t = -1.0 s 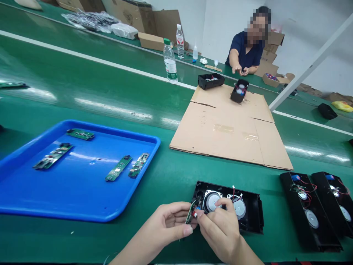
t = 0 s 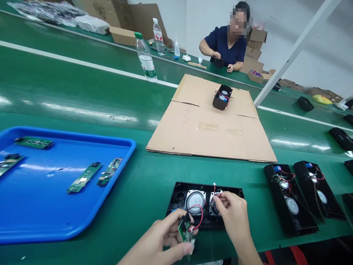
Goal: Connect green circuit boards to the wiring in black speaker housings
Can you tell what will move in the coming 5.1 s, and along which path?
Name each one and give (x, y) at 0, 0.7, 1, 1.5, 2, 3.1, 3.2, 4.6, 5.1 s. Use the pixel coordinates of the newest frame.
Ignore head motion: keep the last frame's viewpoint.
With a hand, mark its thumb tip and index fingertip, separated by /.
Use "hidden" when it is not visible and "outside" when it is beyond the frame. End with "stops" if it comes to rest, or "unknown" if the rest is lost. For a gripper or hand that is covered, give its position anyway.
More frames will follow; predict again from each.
black speaker housing: (206, 205) (206, 205) (206, 205) (206, 205) (206, 205) (206, 205) (206, 205) (206, 206) (317, 186)
green circuit board: (186, 227) (188, 208) (190, 208) (190, 210) (189, 209) (192, 205) (193, 205) (191, 214) (316, 170)
left hand: (190, 244)/(191, 220) (194, 215)/(195, 202) (196, 214)/(199, 201) (191, 210)/(204, 204) (193, 209)/(200, 207) (197, 207)/(199, 201) (198, 208)/(200, 202) unknown
right hand: (216, 194)/(216, 202) (206, 208)/(198, 211) (203, 209)/(198, 215) (202, 206)/(199, 204) (202, 208)/(197, 201) (208, 211)/(200, 216) (206, 212)/(199, 216) (219, 231)/(220, 199) (315, 187)/(330, 183)

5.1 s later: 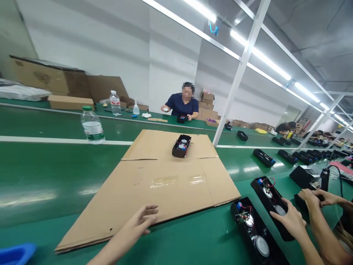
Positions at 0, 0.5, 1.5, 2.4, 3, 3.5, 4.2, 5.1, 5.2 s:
black speaker housing: (273, 206) (266, 212) stops
green circuit board: (267, 191) (264, 201) stops
black speaker housing: (181, 146) (181, 146) hidden outside outside outside outside stops
flattened cardboard sheet: (168, 177) (168, 177) (168, 177) (172, 173) (172, 166) (164, 171) stops
left hand: (153, 209)/(156, 211) (176, 162)/(173, 158) unknown
right hand: (273, 208)/(281, 199) (282, 205)/(285, 192) (231, 233)/(233, 221) (219, 236)/(222, 219) (205, 197)/(210, 189) outside outside outside outside

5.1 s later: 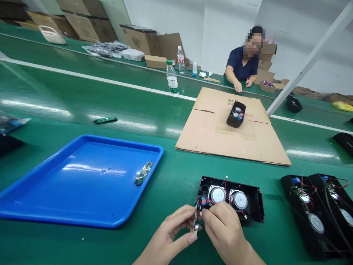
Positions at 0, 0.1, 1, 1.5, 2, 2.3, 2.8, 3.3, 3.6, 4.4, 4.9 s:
green circuit board: (197, 216) (197, 215) (208, 208) (213, 205) (216, 201) (215, 202) (215, 205) (214, 206) (213, 203) (215, 198) (214, 200)
right hand: (207, 215)/(199, 217) (207, 218)/(198, 218) (239, 214)/(235, 216) (233, 199)/(227, 199) (230, 203)/(224, 206) (231, 204)/(225, 207) (229, 204)/(225, 206) (226, 204)/(223, 204) (226, 200)/(224, 200) (236, 202)/(232, 199) (231, 200)/(225, 203)

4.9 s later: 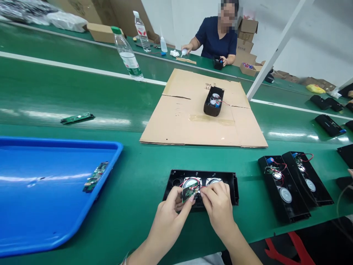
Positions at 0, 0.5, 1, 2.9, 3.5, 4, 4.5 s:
green circuit board: (191, 191) (192, 194) (193, 196) (297, 159) stops
black speaker housing: (213, 101) (213, 101) (213, 101) (213, 101) (213, 103) (210, 152) (211, 173)
green circuit board: hidden hidden hidden hidden hidden (208, 158) (203, 177)
left hand: (194, 196)/(192, 198) (192, 196)/(195, 198) (195, 197)/(198, 200) (204, 120)/(197, 119) (212, 109)/(212, 113) (190, 154)/(196, 153) (190, 163)/(192, 165)
right hand: (203, 190)/(198, 194) (202, 192)/(199, 196) (203, 189)/(198, 187) (349, 181)/(351, 173) unknown

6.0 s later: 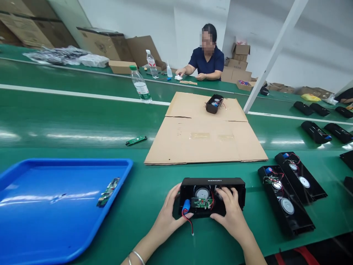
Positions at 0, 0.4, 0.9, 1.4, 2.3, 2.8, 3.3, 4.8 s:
black speaker housing: (212, 197) (210, 197) (210, 195) (207, 188) (207, 188) (207, 188) (207, 188) (200, 192)
green circuit board: (201, 202) (203, 202) (209, 200) (209, 207) (202, 196) (205, 196) (201, 198) (196, 202)
green circuit board: (136, 141) (136, 141) (136, 141) (136, 141) (136, 141) (136, 141) (136, 141) (140, 133)
left hand: (189, 211)/(181, 185) (189, 208)/(182, 183) (189, 206)/(180, 184) (201, 220)/(201, 224) (201, 201)/(203, 207) (200, 213)/(198, 218) (201, 224)/(208, 212) (152, 133)/(149, 138)
right hand: (216, 213)/(215, 191) (213, 207)/(215, 201) (217, 194)/(218, 199) (217, 197)/(218, 201) (215, 205)/(216, 179) (286, 185)/(257, 158) (282, 197)/(246, 170) (217, 214)/(214, 178)

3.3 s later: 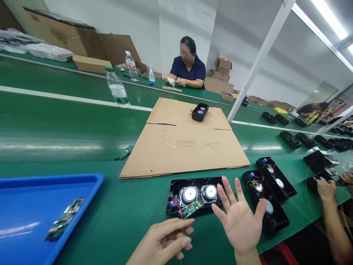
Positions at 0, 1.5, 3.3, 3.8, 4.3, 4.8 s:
black speaker housing: (196, 197) (188, 203) hidden (138, 206) stops
green circuit board: (191, 209) (183, 215) hidden (122, 225) stops
green circuit board: (125, 152) (122, 143) hidden hidden hidden (187, 232)
black speaker housing: (200, 112) (200, 112) (197, 109) (212, 153) (221, 204) (225, 220)
left hand: (193, 235)/(199, 222) (133, 143)/(128, 148) unknown
right hand: (264, 198)/(233, 176) (205, 225)/(201, 187) (189, 117)/(191, 114) (199, 162)/(200, 163) (214, 214)/(211, 193) (217, 240)/(218, 202)

